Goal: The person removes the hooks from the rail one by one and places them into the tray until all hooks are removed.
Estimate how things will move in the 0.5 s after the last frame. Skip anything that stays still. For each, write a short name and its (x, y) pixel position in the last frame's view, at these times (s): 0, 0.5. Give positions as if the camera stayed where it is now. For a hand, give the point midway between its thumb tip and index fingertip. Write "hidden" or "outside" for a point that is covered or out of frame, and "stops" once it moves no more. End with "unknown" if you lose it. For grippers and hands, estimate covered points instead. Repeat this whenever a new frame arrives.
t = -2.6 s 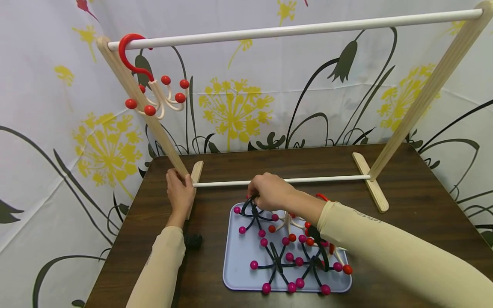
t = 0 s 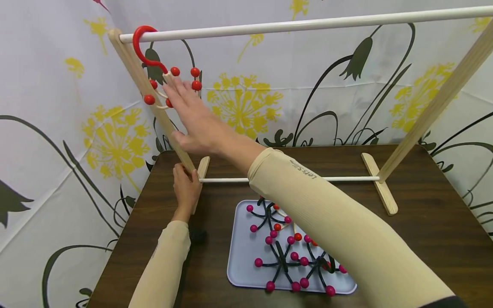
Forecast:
red and cream hook hanger with red balls: (168, 80) (189, 77)
right hand: (162, 109) (169, 95)

